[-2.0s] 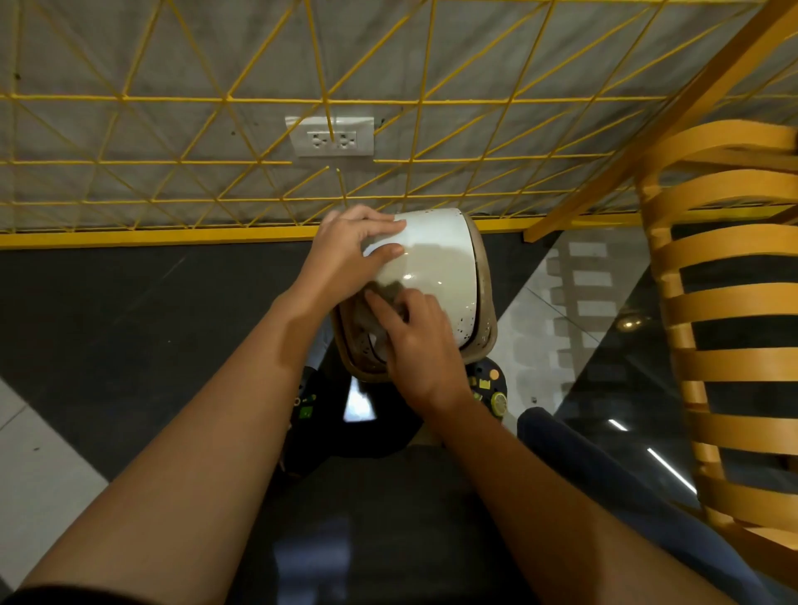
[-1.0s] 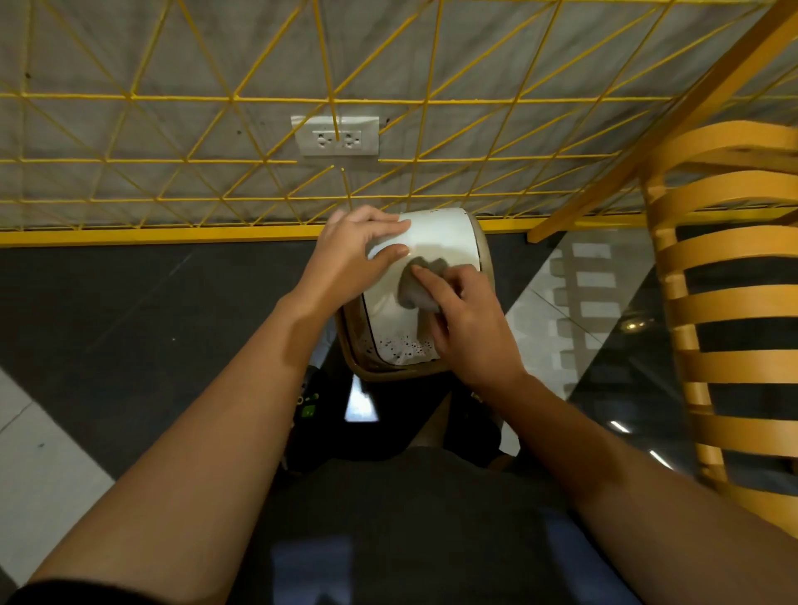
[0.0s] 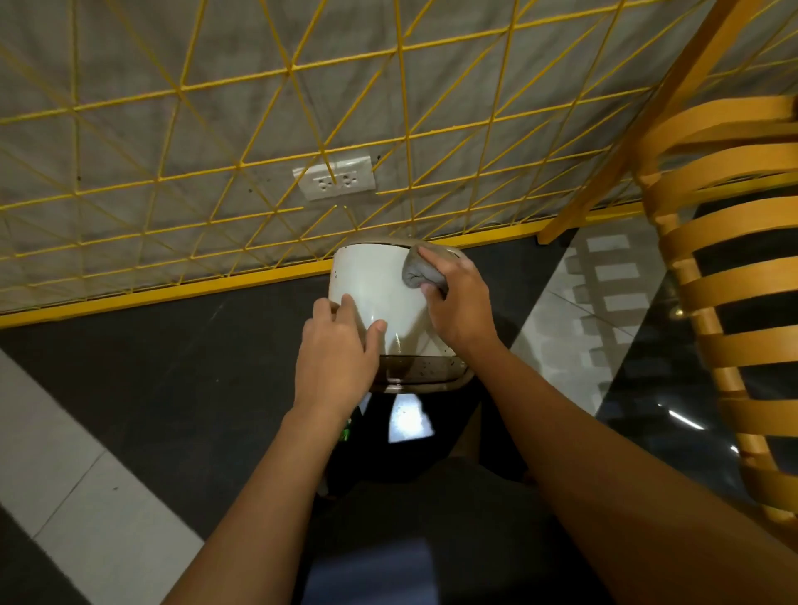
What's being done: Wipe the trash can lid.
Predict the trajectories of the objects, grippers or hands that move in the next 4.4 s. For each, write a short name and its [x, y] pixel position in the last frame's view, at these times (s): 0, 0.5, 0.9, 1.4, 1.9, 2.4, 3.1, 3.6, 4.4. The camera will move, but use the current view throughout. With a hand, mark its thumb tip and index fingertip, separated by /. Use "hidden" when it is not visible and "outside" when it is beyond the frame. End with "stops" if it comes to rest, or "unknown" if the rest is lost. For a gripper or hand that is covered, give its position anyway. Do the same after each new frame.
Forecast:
gray cleaning cloth: [421, 268] [441, 281] [438, 281] [430, 269] [425, 268] [442, 280] [435, 305] [479, 342] [461, 339]
left hand: [378, 315]/[347, 291] [400, 335]/[369, 267] [397, 333]/[368, 264] [403, 335]/[371, 264] [404, 336]/[374, 264] [406, 337]/[372, 265] [405, 339]/[372, 265] [415, 349]/[371, 270] [411, 349]/[370, 269]
right hand: [427, 281]/[424, 241] [437, 280]/[451, 274] [442, 286]/[444, 276] [435, 284]/[431, 261] [432, 278]/[424, 261] [444, 293]/[447, 284] [437, 316]/[443, 305] [476, 343]/[479, 328] [464, 333]/[466, 326]

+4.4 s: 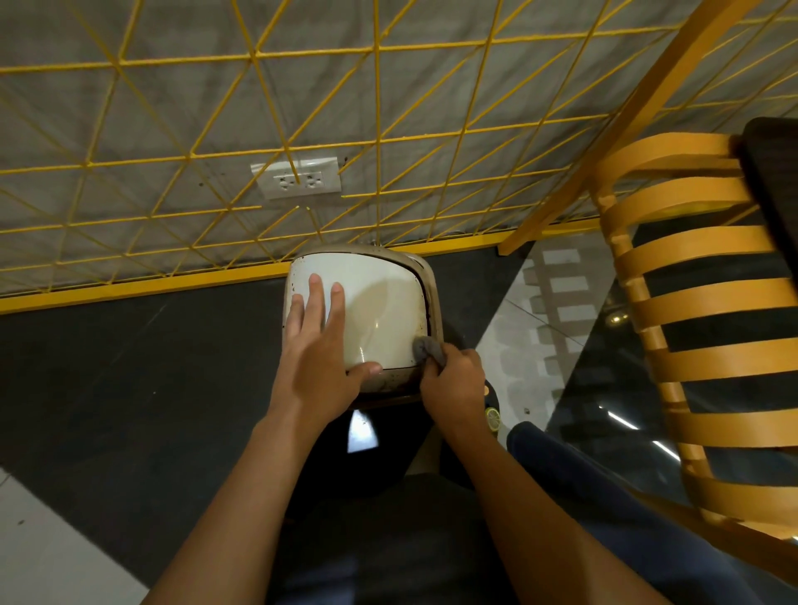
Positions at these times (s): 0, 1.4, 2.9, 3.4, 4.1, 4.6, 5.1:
small brown trash can with white swing lid: [362, 324] [361, 323] [360, 325] [358, 323] [354, 334] [339, 330] [342, 328]
gray cleaning cloth: [429, 352] [422, 358] [424, 359] [461, 301] [333, 274] [267, 277] [295, 279]
left hand: [379, 363]/[337, 278] [384, 350]/[337, 274] [383, 350]/[338, 275] [391, 347]/[340, 277] [334, 285]/[309, 245] [256, 284]/[244, 257] [304, 275]/[293, 247]
right hand: [433, 346]/[434, 338] [417, 352]/[428, 351] [415, 346]/[429, 347] [454, 295]/[462, 288] [341, 286]/[336, 271] [314, 347]/[330, 283] [312, 348]/[327, 280]

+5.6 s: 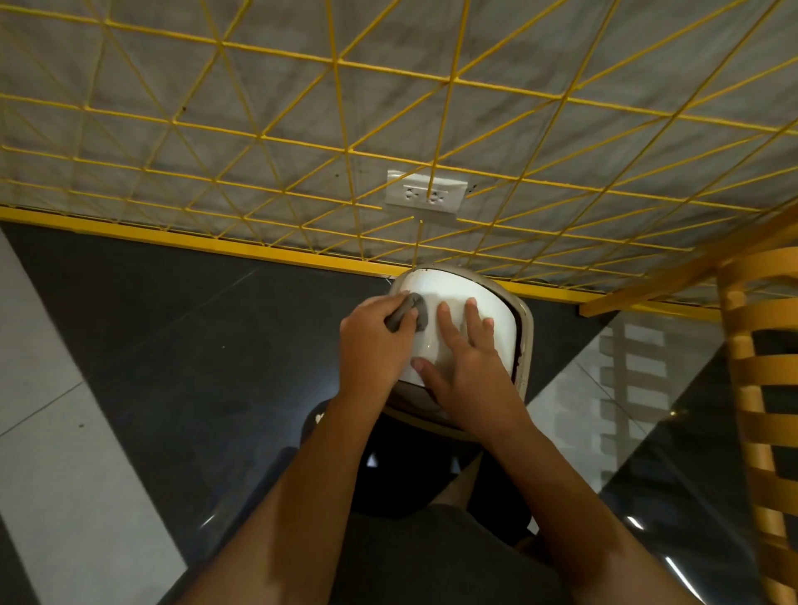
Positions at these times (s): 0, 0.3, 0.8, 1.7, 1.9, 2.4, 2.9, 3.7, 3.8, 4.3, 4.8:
gray cleaning cloth: [409, 313] [425, 266] [434, 271] [415, 275] [414, 266] [411, 269] [408, 276] [381, 342] [386, 353] [380, 363] [364, 367]
left hand: [409, 305]/[403, 289] [432, 258]/[424, 248] [437, 266]/[432, 254] [424, 269]/[419, 268] [424, 261]/[415, 264] [418, 259]/[411, 262] [416, 267]/[413, 271] [386, 334]/[382, 337] [388, 346]/[382, 344] [380, 355]/[376, 353] [366, 359]/[369, 367]

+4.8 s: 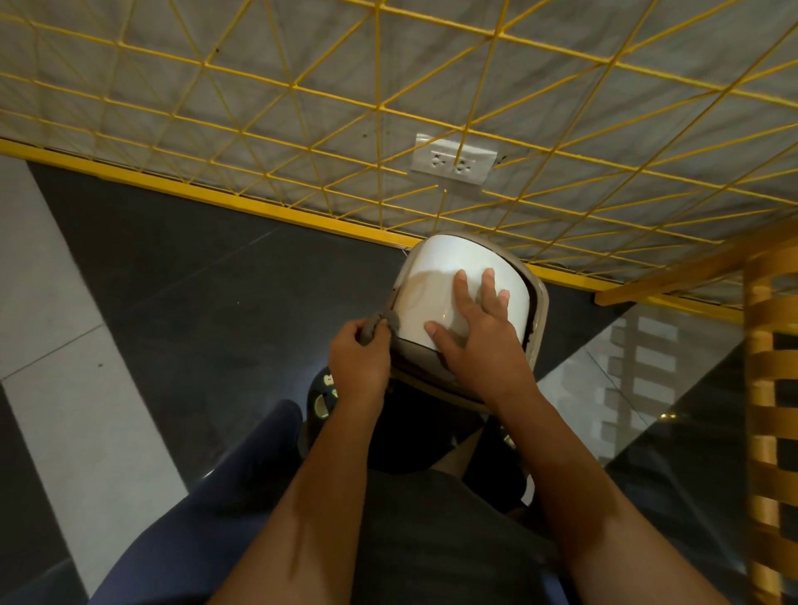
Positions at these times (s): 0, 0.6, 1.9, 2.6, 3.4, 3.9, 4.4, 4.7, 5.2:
small brown trash can with white swing lid: [466, 319] [463, 319] [452, 312] [454, 315] [469, 317] [497, 324] [476, 314] [477, 300] [466, 299]
gray cleaning cloth: [379, 326] [387, 282] [396, 274] [403, 258] [422, 260] [608, 308] [586, 341] [551, 353] [493, 351]
left hand: [382, 319]/[384, 326] [390, 278]/[393, 282] [396, 274]/[401, 275] [408, 253]/[406, 253] [430, 228]/[436, 230] [509, 320]/[502, 283] [467, 335]/[437, 266] [448, 315]/[438, 242] [466, 333]/[433, 232]
right hand: [428, 319]/[459, 263] [429, 320]/[460, 264] [428, 320]/[456, 266] [429, 320]/[457, 267] [437, 312]/[464, 267] [625, 291]/[604, 288] [597, 321]/[591, 320] [539, 338]/[554, 340] [489, 349]/[500, 340]

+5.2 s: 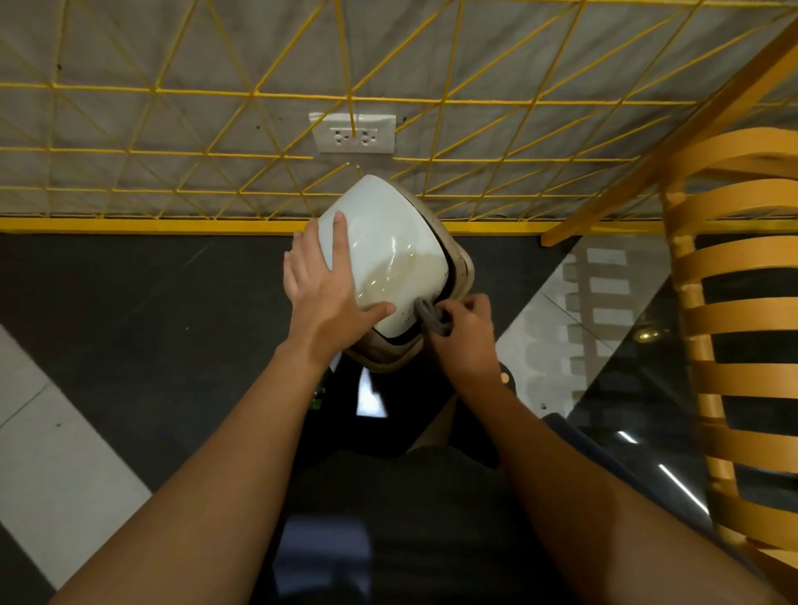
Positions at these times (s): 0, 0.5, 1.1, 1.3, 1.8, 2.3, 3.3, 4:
gray cleaning cloth: [431, 317] [423, 324] [444, 317] [423, 345] [424, 354] [422, 353] [436, 331] [480, 285]
right hand: [426, 316]/[437, 304] [422, 327]/[428, 316] [438, 312]/[450, 305] [418, 340]/[430, 332] [423, 339]/[437, 341] [420, 343]/[434, 344] [427, 325]/[443, 327] [476, 272]/[489, 286]

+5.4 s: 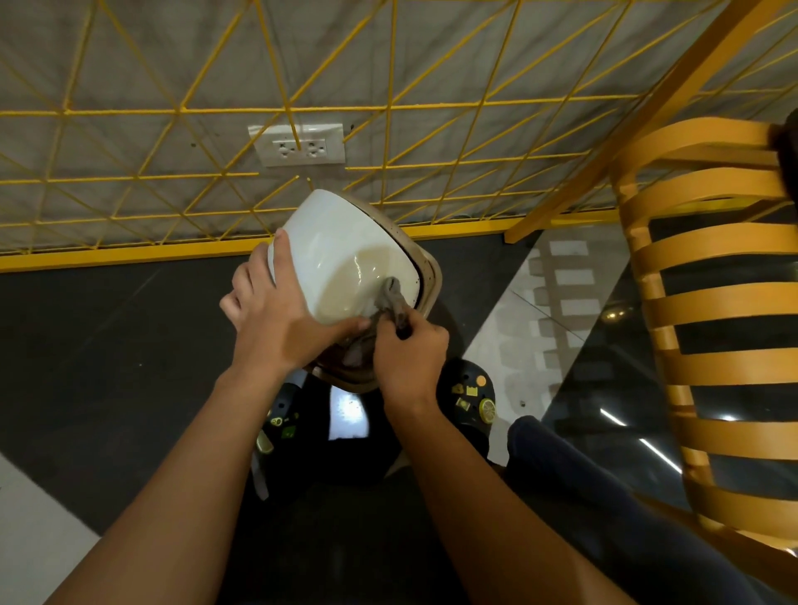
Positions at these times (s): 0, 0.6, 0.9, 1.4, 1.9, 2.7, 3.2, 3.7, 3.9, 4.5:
gray cleaning cloth: [389, 309] [391, 316] [382, 356] [387, 311] [392, 275] [390, 287] [393, 281] [394, 282] [390, 289] [380, 333]
right hand: [384, 310]/[388, 301] [397, 320]/[398, 308] [392, 328]/[383, 348] [383, 322]/[387, 304] [384, 301]/[400, 262] [382, 318]/[394, 281] [387, 302]/[387, 271] [386, 306]/[392, 272] [377, 316]/[382, 286] [380, 312]/[378, 304]

